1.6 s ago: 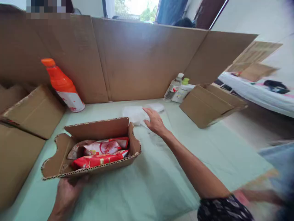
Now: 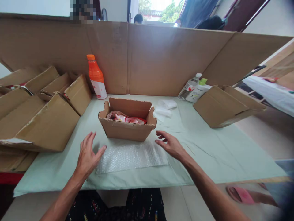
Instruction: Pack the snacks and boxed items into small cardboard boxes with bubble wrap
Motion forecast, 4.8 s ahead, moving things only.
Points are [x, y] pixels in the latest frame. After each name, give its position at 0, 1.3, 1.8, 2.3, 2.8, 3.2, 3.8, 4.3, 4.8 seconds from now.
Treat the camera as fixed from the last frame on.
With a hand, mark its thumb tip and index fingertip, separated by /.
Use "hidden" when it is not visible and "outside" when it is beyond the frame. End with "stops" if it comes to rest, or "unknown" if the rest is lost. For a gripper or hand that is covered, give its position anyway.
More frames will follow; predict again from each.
cardboard box with red snack packets: [128, 121] [128, 121] [128, 121] [128, 121] [128, 121] [128, 121] [128, 121] [128, 121] [133, 114]
bubble wrap strip: [131, 157] [130, 158] [133, 199] [130, 171] [129, 166] [128, 163] [124, 168] [156, 134] [137, 103]
left hand: [104, 146]/[96, 133] [101, 160]/[102, 160] [125, 155]/[127, 141] [124, 170]/[124, 154] [123, 183]/[125, 170] [124, 179]/[127, 168] [120, 168]/[117, 157] [118, 123]/[121, 111] [117, 128]/[124, 127]
right hand: [155, 141]/[154, 134] [156, 153]/[155, 152] outside [145, 187]/[149, 166] [135, 181]/[129, 174] [134, 177]/[130, 172] [129, 170]/[127, 165] [162, 144]/[160, 141] [144, 104]/[146, 106]

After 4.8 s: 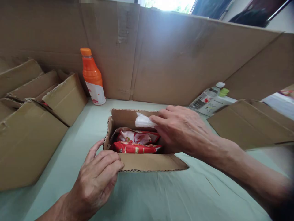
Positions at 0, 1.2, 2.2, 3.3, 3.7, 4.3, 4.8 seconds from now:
cardboard box with red snack packets: [140, 142] [141, 144] [148, 152] [81, 122] [79, 119] [77, 110] [74, 106]
bubble wrap strip: [145, 121] [138, 130] [80, 99] stops
left hand: [113, 166]/[123, 165] [112, 168]/[123, 169] [115, 182]/[105, 153] [84, 166]/[73, 146] [79, 164]/[71, 144] [90, 147]/[80, 130] [92, 147]/[84, 134]
right hand: [156, 124]/[158, 127] [148, 133]/[145, 135] [168, 170]/[168, 163] [95, 126]/[100, 112] [88, 147]/[98, 124] [88, 136]/[94, 117] [108, 110]/[107, 104]

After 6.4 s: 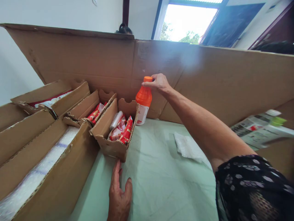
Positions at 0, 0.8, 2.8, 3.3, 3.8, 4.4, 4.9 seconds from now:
orange bottle: [143, 101] [149, 105] stops
cardboard box with white boxed item: [275, 158] [275, 158] [275, 158] outside [189, 216] [165, 199] [142, 189]
right hand: [143, 84]/[150, 84] [132, 155]/[134, 135] outside outside unknown

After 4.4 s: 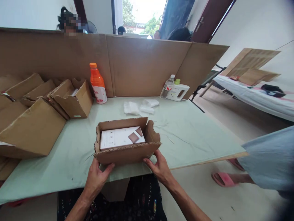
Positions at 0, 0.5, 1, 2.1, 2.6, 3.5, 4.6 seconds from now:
cardboard box with white boxed item: [126, 142] [115, 134] [116, 130] hidden [112, 130] [120, 119] [123, 121]
small folded bubble wrap: [147, 110] [147, 110] [170, 121] [154, 144] [151, 145] [146, 105] [146, 105]
bubble wrap strip with curled end: [151, 103] [151, 103] [151, 103] [161, 117] [157, 124] stops
left hand: [112, 160]/[106, 154] [109, 149]/[100, 144] [112, 145]/[103, 142] unknown
right hand: [144, 157]/[145, 145] [153, 115]/[151, 112] [175, 118]/[173, 119] [169, 111]/[167, 114] [157, 148]/[154, 137] [139, 131]/[140, 121] [165, 136]/[164, 139]

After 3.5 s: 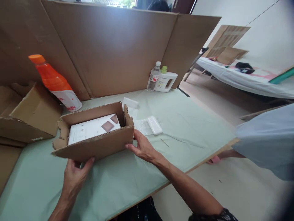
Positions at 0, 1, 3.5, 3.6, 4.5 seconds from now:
cardboard box with white boxed item: [96, 135] [103, 134] stops
left hand: [93, 157]/[83, 152] outside unknown
right hand: [125, 147]/[125, 131] [159, 152]/[158, 155] unknown

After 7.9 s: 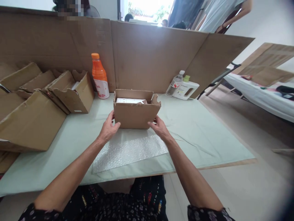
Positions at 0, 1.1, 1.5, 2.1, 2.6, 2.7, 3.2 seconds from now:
cardboard box with white boxed item: [136, 110] [128, 107] stops
bubble wrap strip with curled end: [131, 151] [131, 179] [126, 154] [126, 151] [126, 153] [126, 153] [121, 158]
left hand: [119, 121]/[115, 108] [115, 152]/[126, 146] [123, 170]/[126, 161] [122, 174]/[124, 160] [122, 169]/[126, 158] [121, 164]/[124, 154] [118, 161]/[120, 155]
right hand: [147, 121]/[148, 113] [142, 198]/[145, 171] [156, 178]/[149, 162] [134, 171]/[127, 170] [131, 166]/[126, 161] [131, 165]/[126, 158] [125, 163]/[122, 159]

